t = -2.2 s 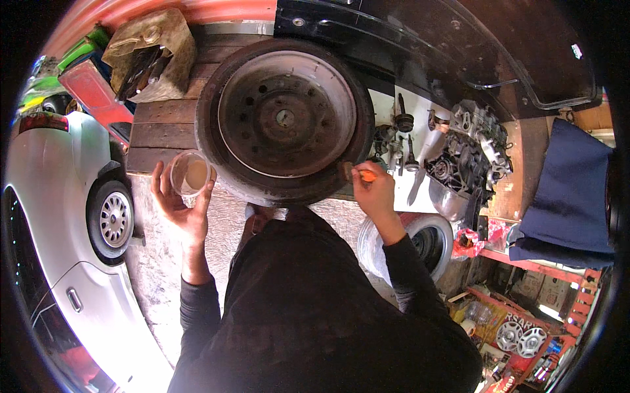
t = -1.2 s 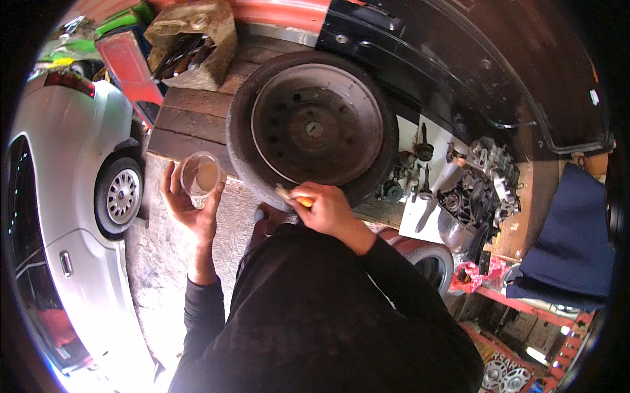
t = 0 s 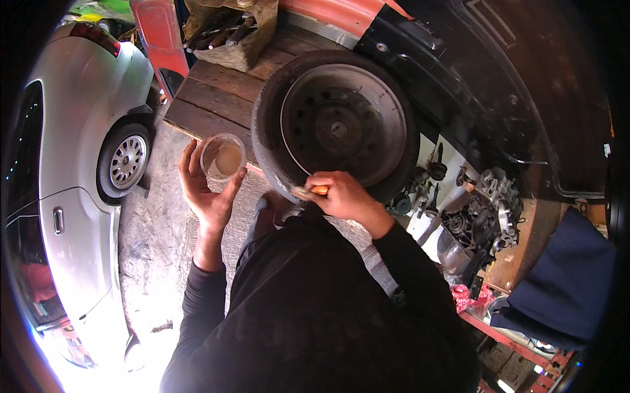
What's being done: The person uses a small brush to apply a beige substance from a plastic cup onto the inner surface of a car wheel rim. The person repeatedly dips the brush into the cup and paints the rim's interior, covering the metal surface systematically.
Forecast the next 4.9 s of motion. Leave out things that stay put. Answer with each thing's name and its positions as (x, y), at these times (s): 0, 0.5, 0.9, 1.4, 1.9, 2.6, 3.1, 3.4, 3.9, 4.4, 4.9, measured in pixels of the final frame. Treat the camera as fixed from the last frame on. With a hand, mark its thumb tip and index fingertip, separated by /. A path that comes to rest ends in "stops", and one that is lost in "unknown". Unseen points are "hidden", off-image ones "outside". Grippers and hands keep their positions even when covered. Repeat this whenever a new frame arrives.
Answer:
clear plastic cup with beige liquid: hidden (219, 163) (220, 162) (220, 160) (218, 166) (194, 190) (208, 181) (237, 165) (261, 158) (246, 156) (228, 155)
small orange-handled paintbrush: (310, 192) (311, 180) (293, 174) (280, 167) (282, 180) (258, 94) (286, 160) (316, 195) (380, 207) (306, 201) (319, 188)
right hand: (309, 196)/(313, 191) (309, 182)/(313, 179) (294, 175)/(294, 172) (279, 170)/(277, 157) (282, 182)/(283, 172) (259, 94)/(262, 91) (287, 180)/(278, 163) (322, 210)/(311, 193) (380, 215)/(375, 207) (307, 215)/(301, 207) (318, 196)/(313, 191)

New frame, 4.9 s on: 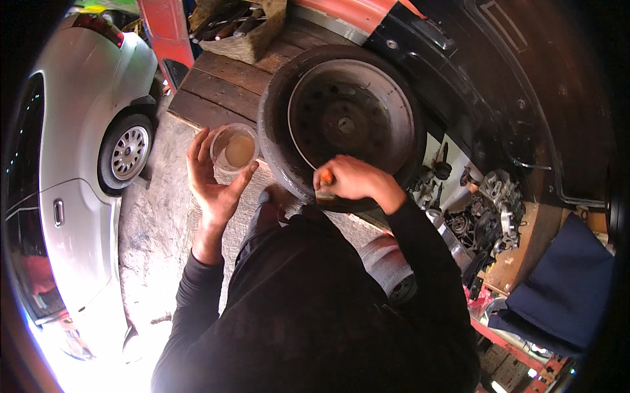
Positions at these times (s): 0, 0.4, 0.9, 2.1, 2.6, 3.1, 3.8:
clear plastic cup with beige liquid: (234, 149) (213, 171) (217, 161) (211, 168) (218, 165) (223, 161) hidden
small orange-handled paintbrush: (325, 184) (264, 133) (285, 140) (291, 147) (308, 171) (308, 158) (292, 81)
left hand: (254, 165)/(205, 128) (237, 180)/(184, 157) (240, 171)/(186, 146) (236, 177)/(182, 155) (243, 176)/(187, 152) (246, 171)/(195, 144) unknown
right hand: (324, 192)/(319, 186) (269, 134)/(266, 136) (285, 144)/(281, 141) (289, 145)/(287, 146) (307, 169)/(307, 168) (308, 154)/(305, 156) (289, 80)/(297, 80)

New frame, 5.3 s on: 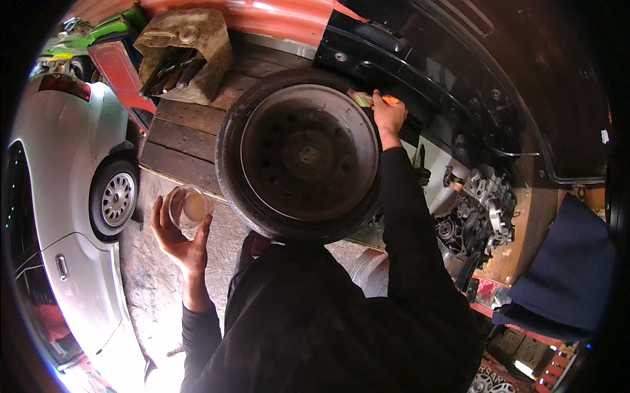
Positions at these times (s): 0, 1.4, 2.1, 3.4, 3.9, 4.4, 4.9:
clear plastic cup with beige liquid: (189, 207) (203, 234) (207, 229) (207, 230) (202, 236) (203, 233) (204, 230)
small orange-handled paintbrush: (375, 100) (279, 116) (248, 140) (274, 186) (246, 157) (254, 118) (257, 130)
left hand: (208, 215)/(158, 197) (224, 240)/(174, 226) (231, 236)/(179, 219) (230, 239)/(180, 219) (226, 242)/(175, 224) unknown
right hand: (375, 91)/(379, 103) (277, 111)/(283, 109) (252, 137)/(253, 132) (266, 180)/(271, 176) (247, 156)/(249, 153) (251, 122)/(255, 119) (259, 126)/(262, 125)

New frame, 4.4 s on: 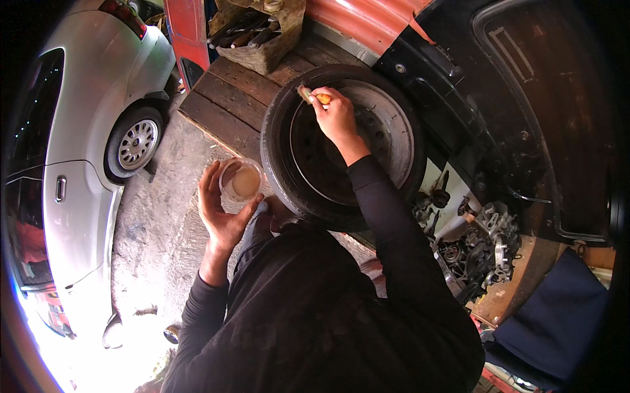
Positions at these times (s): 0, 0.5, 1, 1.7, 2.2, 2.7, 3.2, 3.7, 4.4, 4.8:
clear plastic cup with beige liquid: (239, 182) (242, 179) (242, 179) (249, 172) (263, 167) (273, 169) (289, 176) (301, 202) (299, 200) (290, 176)
small orange-handled paintbrush: (313, 96) (311, 109) (315, 101) (399, 99) (345, 88) (411, 113) (413, 119) (392, 106) (376, 100) (360, 89)
right hand: (310, 99)/(313, 97) (314, 105)/(316, 106) (317, 98)/(320, 97) (396, 91)/(399, 94) (348, 87)/(350, 86) (410, 112)/(411, 112) (412, 113)/(413, 114) (385, 108)/(388, 106) (373, 101)/(375, 98) (354, 93)/(355, 90)

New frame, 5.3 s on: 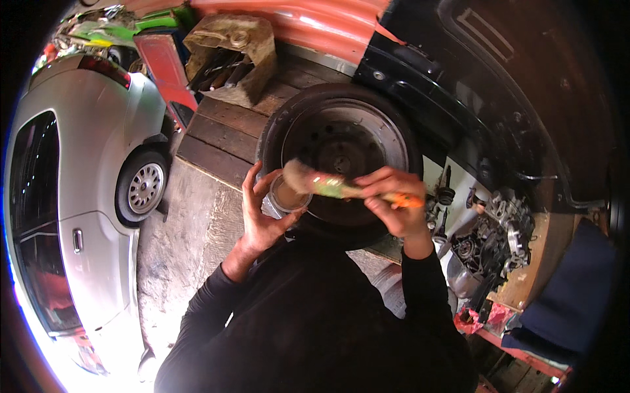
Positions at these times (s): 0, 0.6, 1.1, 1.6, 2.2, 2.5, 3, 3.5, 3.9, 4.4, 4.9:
clear plastic cup with beige liquid: (288, 194) (288, 201) (276, 204) (276, 204) (288, 194) (293, 193) (292, 194) (308, 196) (309, 194) (308, 197) (307, 199)
small orange-handled paintbrush: (349, 190) (326, 212) (385, 155) (405, 168) (398, 163) (401, 167) (401, 157) (413, 177) (416, 174) (406, 146) (405, 179)
left hand: (304, 211)/(260, 162) (301, 218)/(264, 175) (291, 219)/(250, 180) (289, 219)/(251, 181) (298, 211)/(266, 166) (303, 212)/(272, 165) (302, 212)/(274, 168) (315, 214)/(293, 167) (317, 212)/(294, 165) (315, 215)/(292, 169) (316, 216)/(290, 171)
right hand: (365, 198)/(365, 190) (331, 222)/(329, 214) (395, 161)/(390, 155) (403, 162)/(404, 159) (395, 162)/(396, 158) (394, 165)/(397, 161) (396, 158)/(399, 153) (413, 178)/(415, 175) (414, 174)/(418, 171) (403, 148)/(410, 147) (403, 171)/(411, 171)

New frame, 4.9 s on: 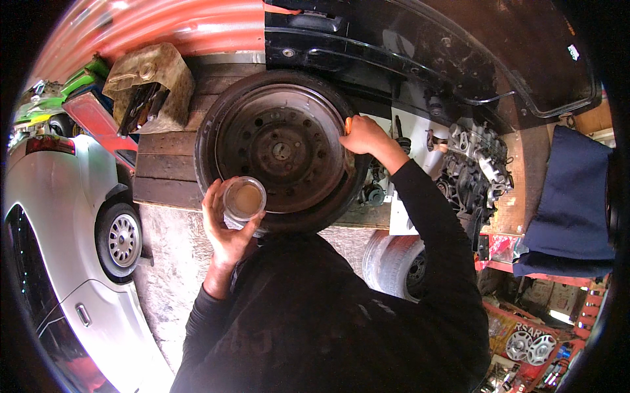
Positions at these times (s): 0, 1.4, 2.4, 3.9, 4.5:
clear plastic cup with beige liquid: (244, 199) (199, 222) hidden (221, 195) (206, 198)
small orange-handled paintbrush: (348, 143) (241, 123) (341, 147) (314, 184) (294, 182)
left hand: (260, 213)/(217, 180) (221, 227)/(171, 214) unknown
right hand: (343, 136)/(353, 133) (249, 137)/(244, 138) (336, 140)/(344, 135) (313, 188)/(311, 186) (291, 188)/(285, 187)

